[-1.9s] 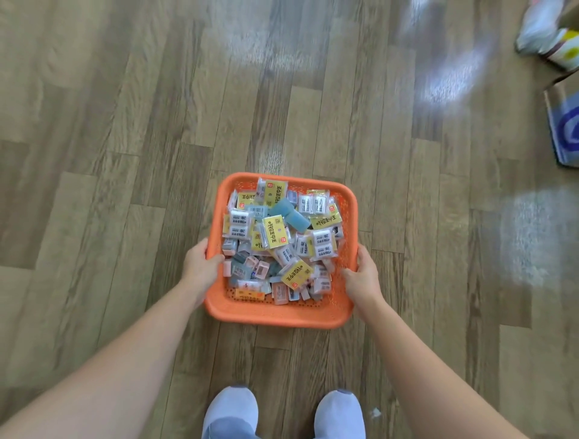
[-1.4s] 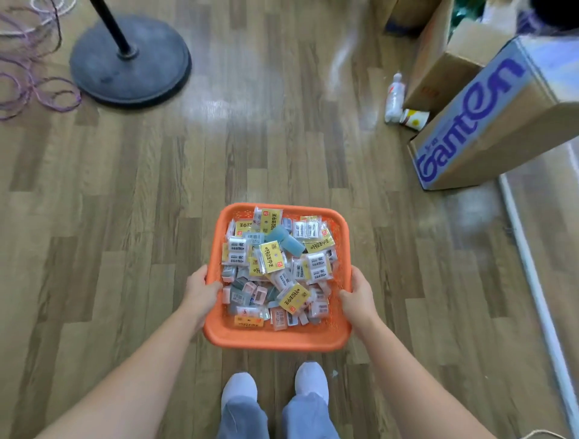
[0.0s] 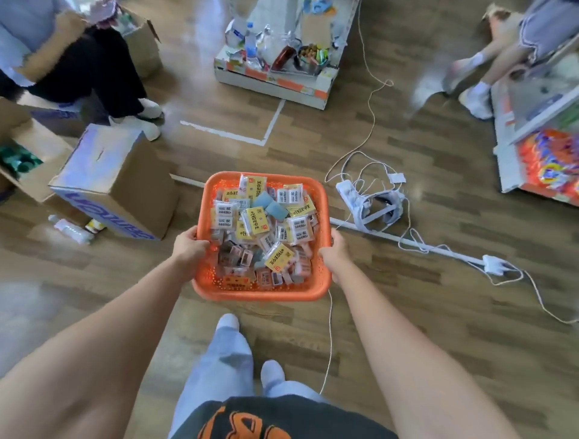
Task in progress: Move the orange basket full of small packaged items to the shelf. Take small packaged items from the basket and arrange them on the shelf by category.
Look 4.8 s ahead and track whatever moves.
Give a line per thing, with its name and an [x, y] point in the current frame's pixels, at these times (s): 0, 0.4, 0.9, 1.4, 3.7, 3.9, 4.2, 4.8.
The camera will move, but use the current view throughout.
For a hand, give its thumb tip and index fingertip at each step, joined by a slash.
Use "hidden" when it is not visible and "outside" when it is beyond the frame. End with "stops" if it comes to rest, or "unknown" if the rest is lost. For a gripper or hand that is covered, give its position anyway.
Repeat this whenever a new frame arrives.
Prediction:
orange plastic basket: [263, 236] [282, 184] [299, 118] [296, 41] outside outside outside outside
left hand: [212, 243]/[217, 229] [238, 177]/[244, 171] [264, 110]/[267, 106] [267, 30]/[268, 31] unknown
right hand: [318, 249]/[315, 232] [327, 209]/[325, 197] [339, 140]/[337, 130] [330, 66]/[331, 55] outside outside outside outside

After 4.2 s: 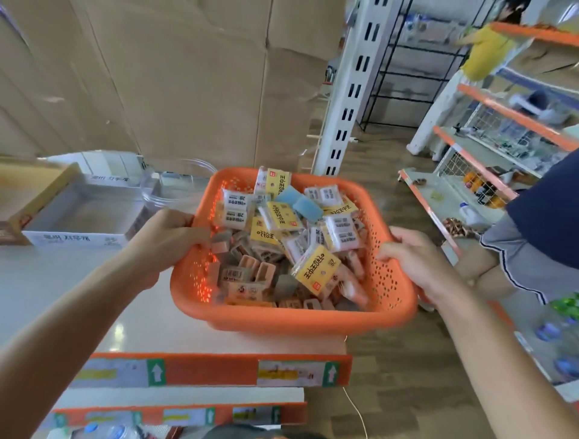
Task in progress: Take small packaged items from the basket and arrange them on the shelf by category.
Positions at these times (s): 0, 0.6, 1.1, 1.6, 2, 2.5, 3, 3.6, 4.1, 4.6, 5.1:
yellow and white eraser pack: [323, 196] [323, 196] [323, 196] [323, 189] [320, 192] [287, 165] [128, 175] outside outside outside outside
yellow and white eraser pack: [341, 232] [341, 232] [337, 223] [342, 225] [345, 223] [330, 202] [211, 194] [55, 250] outside outside outside
left hand: [210, 227]/[211, 241] [192, 191]/[188, 194] [307, 176]/[315, 165] [318, 197]/[316, 182] [327, 202]/[325, 183] [286, 177]/[292, 157] [162, 190]/[163, 166] outside outside outside outside
right hand: [377, 255]/[373, 253] [373, 207]/[375, 180] [324, 230]/[316, 200] [330, 231]/[329, 198] [335, 226]/[332, 201] [318, 204]/[320, 184] [197, 198]/[194, 177] [55, 249]/[45, 231] outside outside outside

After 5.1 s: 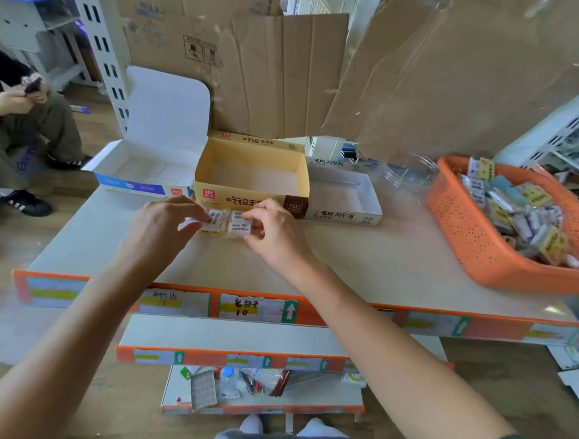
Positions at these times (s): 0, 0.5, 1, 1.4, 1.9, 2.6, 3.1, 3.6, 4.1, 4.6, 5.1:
yellow and white eraser pack: [204, 221] [247, 221] [247, 221] [247, 221] [247, 221] [247, 221] hidden hidden hidden hidden hidden
yellow and white eraser pack: [238, 224] [223, 220] [223, 220] [223, 220] [223, 220] [223, 220] hidden hidden hidden hidden hidden
yellow and white eraser pack: [475, 191] [475, 191] [475, 191] [477, 192] [491, 177] [283, 210] [217, 216] [206, 219] stops
yellow and white eraser pack: [503, 200] [503, 200] [503, 200] [500, 200] [521, 183] [344, 218] [253, 221] [245, 218] stops
left hand: [200, 224]/[209, 219] [344, 186]/[357, 180] [473, 187]/[479, 184] [484, 190]/[469, 176] [487, 178]/[484, 165] [285, 216]/[291, 197] [218, 214]/[218, 201] [239, 190]/[237, 190] [382, 184]/[385, 178] [499, 181]/[493, 170] [488, 187]/[482, 171]
right hand: [245, 230]/[241, 210] [399, 203]/[400, 189] [533, 206]/[525, 190] [505, 207]/[486, 178] [512, 185]/[506, 173] [332, 224]/[335, 209] [246, 221]/[244, 211] [262, 211]/[266, 195] [442, 193]/[440, 184] [523, 204]/[499, 176] [502, 207]/[491, 182]

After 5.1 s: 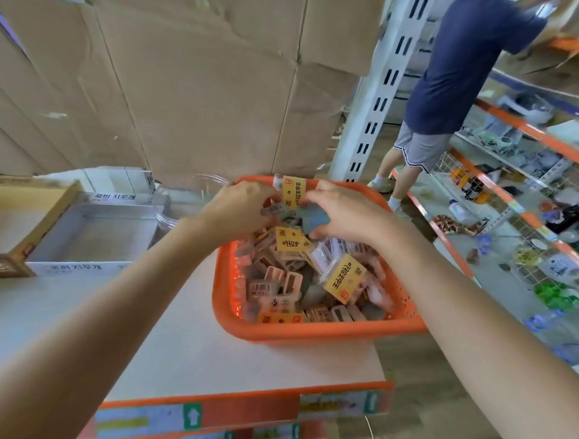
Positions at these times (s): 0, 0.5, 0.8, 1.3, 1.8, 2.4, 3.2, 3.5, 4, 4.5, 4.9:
small blue eraser: [279, 211] [254, 194] [157, 195] [16, 265] [53, 282] [25, 295] stops
pair of blue erasers: [313, 218] [300, 203] [220, 199] [58, 258] [68, 287] stops
yellow and white eraser pack: [289, 191] [289, 191] [289, 191] [289, 191] [289, 191] [289, 191] [289, 191] [292, 195] [295, 205] [263, 192] [116, 214]
two yellow and white eraser packs: hidden hidden hidden hidden hidden hidden [307, 248] [298, 247] [313, 256] [303, 224] [188, 216]
left hand: [281, 211]/[284, 192] [252, 196]/[255, 185] [157, 197]/[161, 191] [8, 274]/[15, 260] [43, 293]/[47, 276] [118, 216]/[134, 208] [288, 195]/[295, 168] [287, 200]/[297, 174] [289, 207]/[299, 182] [253, 203]/[259, 180] [111, 225]/[105, 200]
right hand: [308, 233]/[300, 203] [288, 213]/[293, 194] [211, 214]/[216, 201] [51, 277]/[69, 255] [81, 285]/[84, 264] [177, 226]/[183, 215] [300, 234]/[296, 206] [288, 256]/[280, 216] [315, 270]/[299, 237] [285, 236]/[298, 221] [157, 225]/[185, 205]

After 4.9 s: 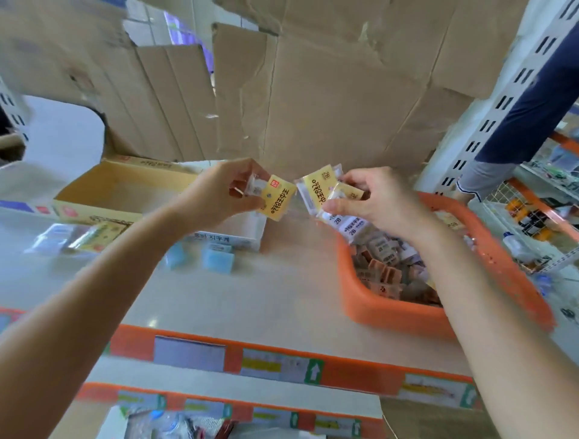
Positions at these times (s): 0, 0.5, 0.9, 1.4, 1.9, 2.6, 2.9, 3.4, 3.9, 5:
yellow and white eraser pack: [271, 196] [94, 216] [90, 229] stops
two yellow and white eraser packs: [333, 203] [180, 233] [138, 257] [144, 261] stops
yellow and white eraser pack: [382, 249] [382, 249] [382, 249] [382, 249] [382, 249] [382, 249] [382, 249] [377, 245] [388, 241] [425, 225]
left hand: [260, 205]/[269, 183] [94, 223]/[96, 204] [92, 234]/[88, 220] [94, 218]/[100, 202] [225, 218]/[237, 207] [372, 222]/[376, 215] [369, 214]/[371, 206] [365, 206]/[374, 200] [365, 205]/[373, 199] [389, 250]/[390, 235]
right hand: [319, 206]/[323, 195] [157, 232]/[186, 237] [123, 246]/[140, 261] [155, 224]/[183, 225] [284, 216]/[294, 210] [409, 243]/[392, 224] [386, 256]/[369, 215] [380, 255]/[365, 224] [385, 255]/[375, 228] [417, 229]/[416, 209]

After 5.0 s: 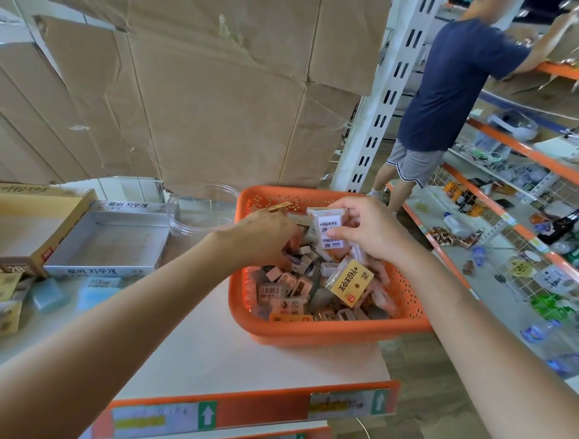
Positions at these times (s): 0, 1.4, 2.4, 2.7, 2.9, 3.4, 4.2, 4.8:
yellow and white eraser pack: [328, 228] [329, 223] [18, 253] outside outside outside outside outside
small white erasers with blue labels: hidden [282, 228] outside outside outside outside outside outside
left hand: [298, 258]/[300, 242] [280, 236]/[289, 224] outside outside outside outside outside outside
right hand: [323, 233]/[321, 212] [324, 226]/[327, 213] [50, 253]/[39, 246] outside outside outside outside outside

